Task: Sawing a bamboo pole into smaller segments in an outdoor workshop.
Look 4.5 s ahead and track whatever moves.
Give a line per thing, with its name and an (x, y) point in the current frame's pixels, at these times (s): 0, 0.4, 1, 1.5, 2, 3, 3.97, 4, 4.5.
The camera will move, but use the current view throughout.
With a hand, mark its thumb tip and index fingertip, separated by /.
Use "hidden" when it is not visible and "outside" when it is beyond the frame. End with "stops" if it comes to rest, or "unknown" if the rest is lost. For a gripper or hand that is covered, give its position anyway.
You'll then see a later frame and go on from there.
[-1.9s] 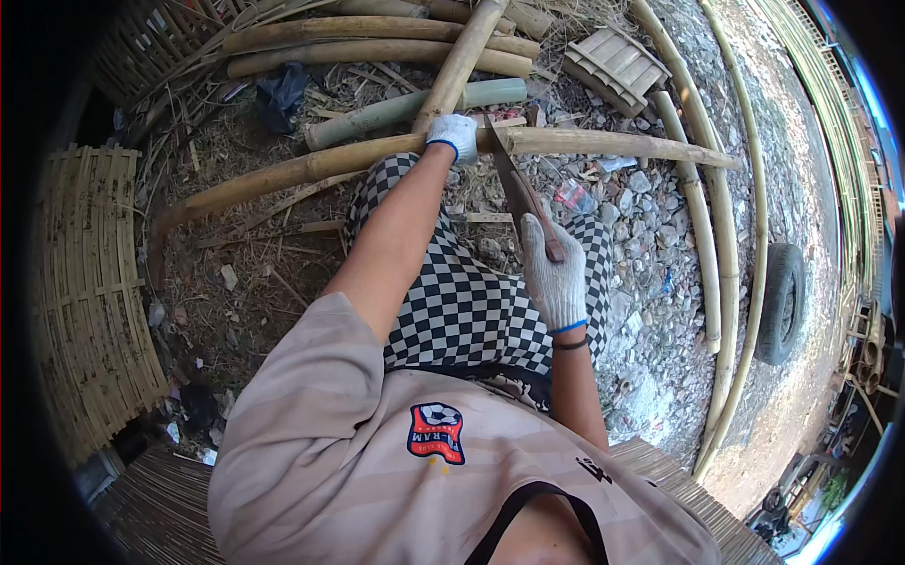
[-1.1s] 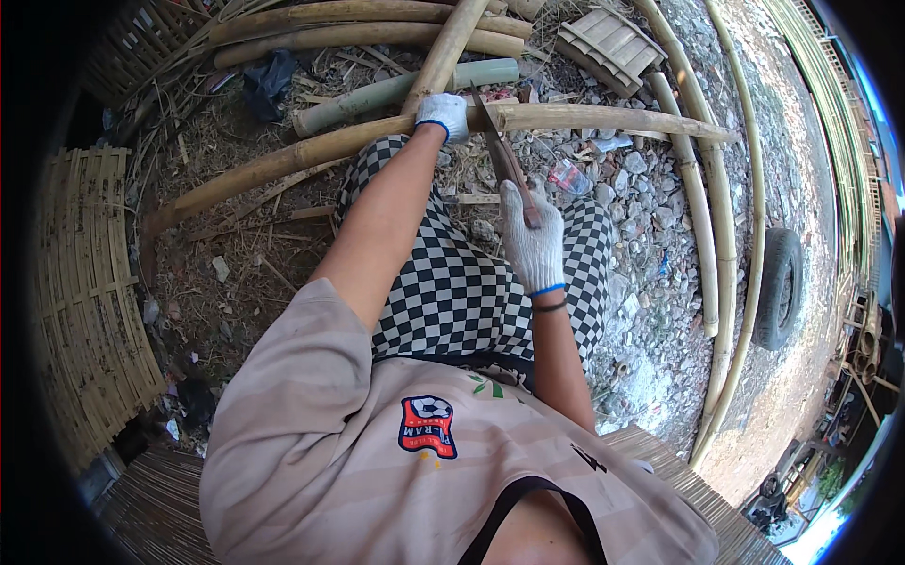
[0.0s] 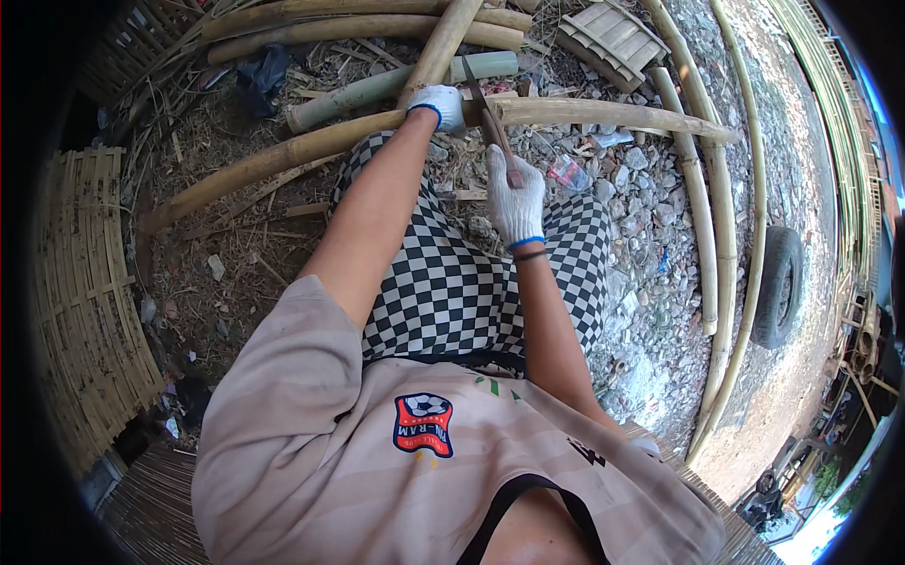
hand saw with wooden handle: (492, 127) (490, 141) (486, 154) (501, 204) (493, 173) (481, 124) (496, 174) (493, 163) (488, 130)
brown bamboo segment: (294, 150) (287, 157) (290, 156) (281, 162) (284, 160) (288, 168) (286, 158) stops
right hand: (485, 158)/(487, 180) (494, 175)/(491, 196) (491, 184)/(488, 205) (510, 232)/(501, 243) (503, 191)/(496, 210) (487, 156)/(488, 178) (499, 205)/(496, 226) (495, 190)/(492, 214) (482, 157)/(487, 177)

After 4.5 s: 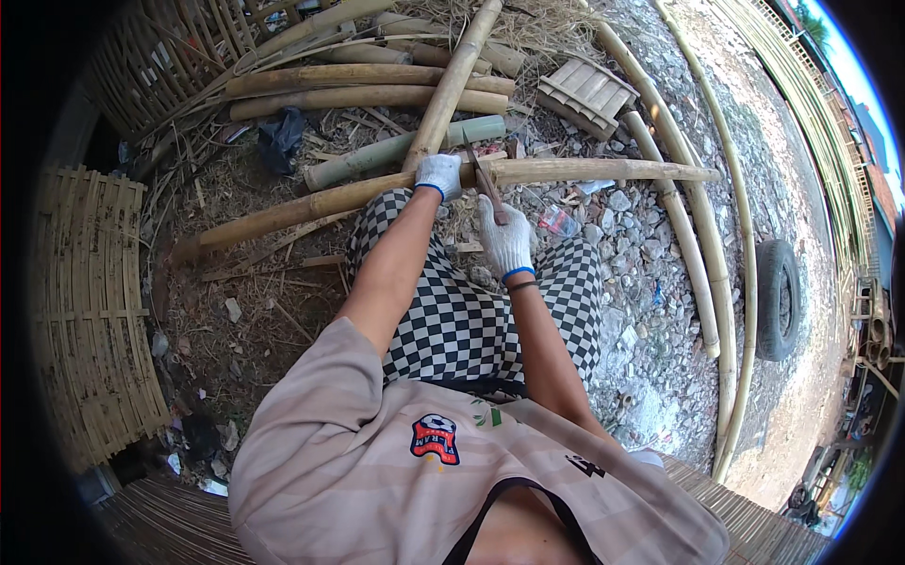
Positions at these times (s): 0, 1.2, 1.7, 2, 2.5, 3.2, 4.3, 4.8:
hand saw with wooden handle: (485, 184) (489, 177) (493, 231) (490, 183) (527, 239) (499, 244) (492, 190) (498, 233)
brown bamboo segment: (311, 208) (317, 208) (307, 217) (319, 208) (316, 205) (326, 202) (328, 200) (310, 200)
tan bamboo segment: (601, 169) (603, 170) (589, 167) (613, 173) (602, 161) (610, 164) (607, 164) (577, 229)
left hand: (451, 184)/(451, 172) (456, 181)/(456, 169) (446, 185)/(444, 172) (457, 182)/(453, 165) (453, 184)/(449, 163) (454, 178)/(449, 161) (461, 178)/(454, 161) (443, 177)/(439, 156)
right hand: (481, 207)/(486, 226) (488, 202)/(491, 220) (498, 260)/(497, 273) (483, 203)/(486, 222) (540, 320)/(542, 317) (499, 289)/(505, 297) (495, 229)/(497, 240) (519, 252)/(509, 273)

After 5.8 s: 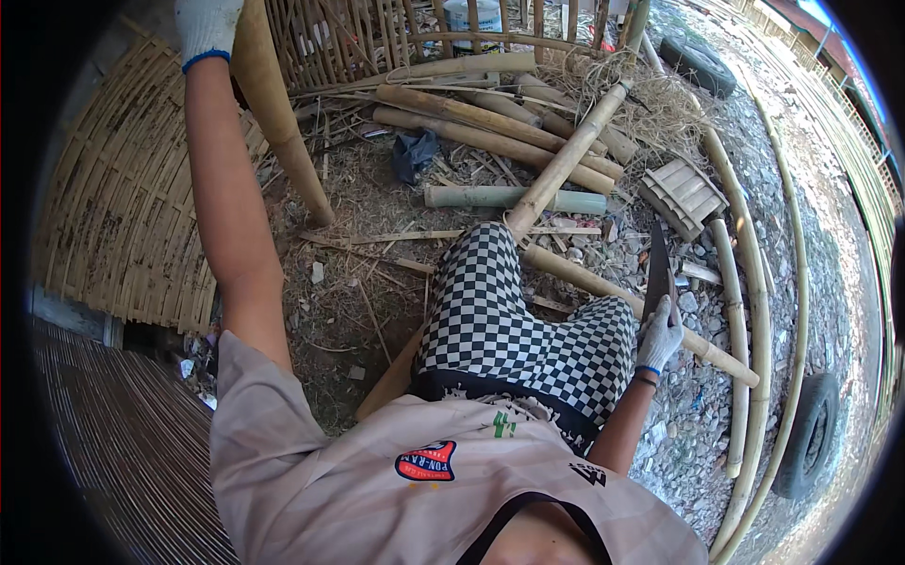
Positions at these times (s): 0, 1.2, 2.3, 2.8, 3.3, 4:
hand saw with wooden handle: (659, 273) (683, 389) (627, 396) (631, 405) (631, 405) hidden
brown bamboo segment: (273, 113) (487, 64) (454, 128) stops
tan bamboo segment: (636, 307) (636, 307) (636, 307) (623, 297) (635, 280) (522, 216)
left hand: outside (583, 88)/(600, 70) (536, 211)/(532, 206) (441, 211)/(432, 206) (372, 243)/(361, 240) (335, 187)/(346, 197)
right hand: (665, 298)/(658, 303) (669, 417)/(663, 419) (626, 446)/(619, 443) (645, 320)/(656, 292) (659, 286)/(665, 270) (480, 221)/(471, 204)

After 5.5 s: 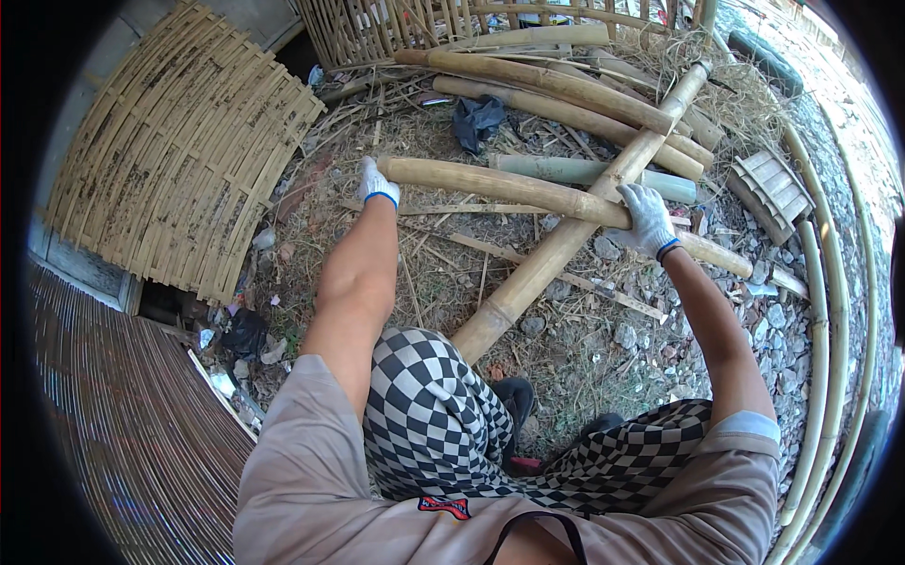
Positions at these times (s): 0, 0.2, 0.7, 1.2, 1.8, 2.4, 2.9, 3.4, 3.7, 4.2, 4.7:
tan bamboo segment: (566, 201) (581, 209) (593, 212) (595, 221) (618, 225) (626, 226) (628, 224) (642, 227) (645, 222) (629, 223) (630, 217)
thin bamboo strip: (378, 130) (378, 130) (355, 118) (400, 115) (458, 115) (455, 117) (455, 124) (456, 129) (441, 96) (397, 78) (389, 41)
left hand: (368, 158)/(385, 157) (394, 152)/(400, 171) (412, 147)/(413, 161) (425, 154)/(416, 164) (464, 160)/(456, 162) (481, 153)/(471, 157) (479, 154)/(476, 154) (502, 138)/(493, 143) (496, 113)/(499, 126) (476, 120)/(491, 142) (466, 116)/(485, 137)
right hand: (616, 234)/(623, 188) (572, 222)/(572, 181) (511, 206)/(516, 173) (471, 196)/(472, 173) (508, 202)/(506, 176) (493, 191)/(495, 169) (493, 186)/(494, 166) (495, 181)/(502, 157) (507, 168)/(515, 157) (489, 179)/(496, 162) (480, 171)/(487, 153)

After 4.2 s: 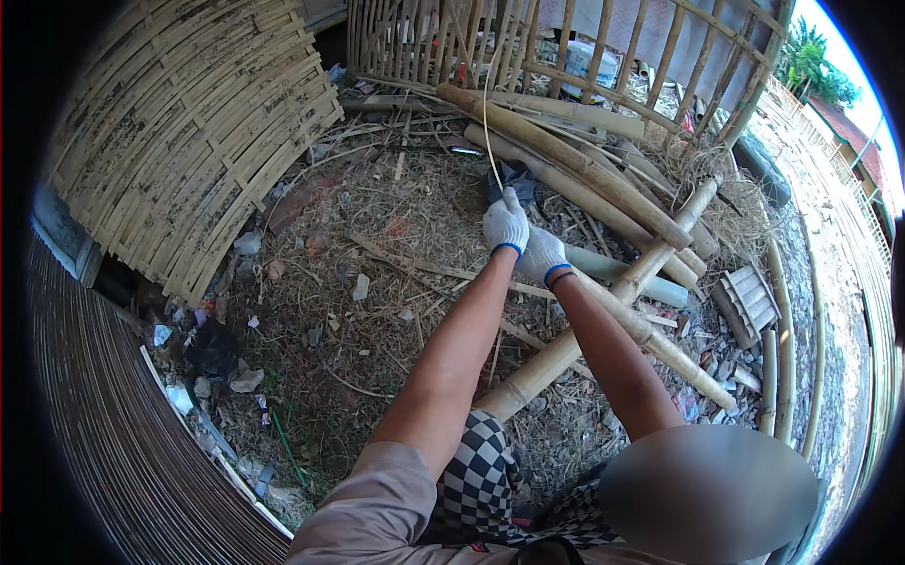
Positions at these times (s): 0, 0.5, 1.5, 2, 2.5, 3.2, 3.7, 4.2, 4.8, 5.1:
tan bamboo segment: (625, 316) (628, 312) (599, 308) (589, 325) (592, 322) (579, 330) (592, 324) (570, 305) (527, 347) (508, 368)
thin bamboo strip: (486, 137) (481, 133) (359, 174) (376, 131) hidden hidden hidden hidden hidden hidden
left hand: (508, 186)/(510, 209) (502, 180)/(512, 207) (414, 207)/(437, 200) (412, 139)/(436, 167) (390, 194)/(332, 195) (461, 245)/(435, 239) (414, 223)/(399, 238) (371, 220)/(342, 254) (328, 282)/(309, 299) (330, 282)/(318, 286)
right hand: (501, 249)/(509, 231) (496, 240)/(504, 220) (471, 265)/(493, 236) (500, 303)/(509, 282) (506, 303)/(516, 268) (603, 359)/(612, 320) (589, 334)/(590, 301) (563, 321)/(570, 277) (584, 371)/(584, 344) (576, 407)/(577, 374)

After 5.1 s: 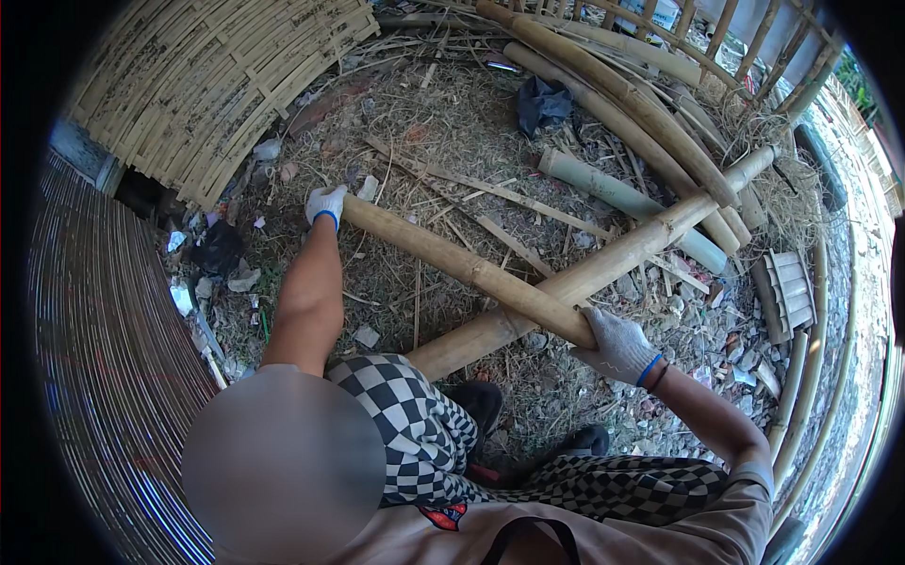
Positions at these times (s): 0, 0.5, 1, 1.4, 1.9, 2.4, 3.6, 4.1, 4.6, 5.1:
tan bamboo segment: (516, 294) (535, 299) (550, 280) (586, 228) (577, 231) (544, 166) (545, 173) stops
thick long bamboo pole: (559, 292) (559, 292) (559, 292) (559, 292) (588, 280) (595, 267) (651, 269) (664, 318) (665, 320) (672, 331)
left hand: (350, 185)/(339, 189) (365, 193)/(344, 195) (339, 171)/(317, 175) (498, 188)/(498, 134) (519, 212)/(535, 186) (492, 194)/(497, 157) (422, 203)/(440, 159) (498, 275)/(531, 233) (549, 301)/(592, 263) (546, 300)/(582, 266)
right hand: (579, 354)/(589, 315) (578, 339)/(584, 293) (575, 308)/(582, 274) (604, 255)/(608, 221) (586, 314)/(576, 275) (613, 273)/(603, 235) (679, 304)/(689, 268) (683, 347)/(699, 306) (663, 334)/(681, 306) (777, 310)/(778, 311)

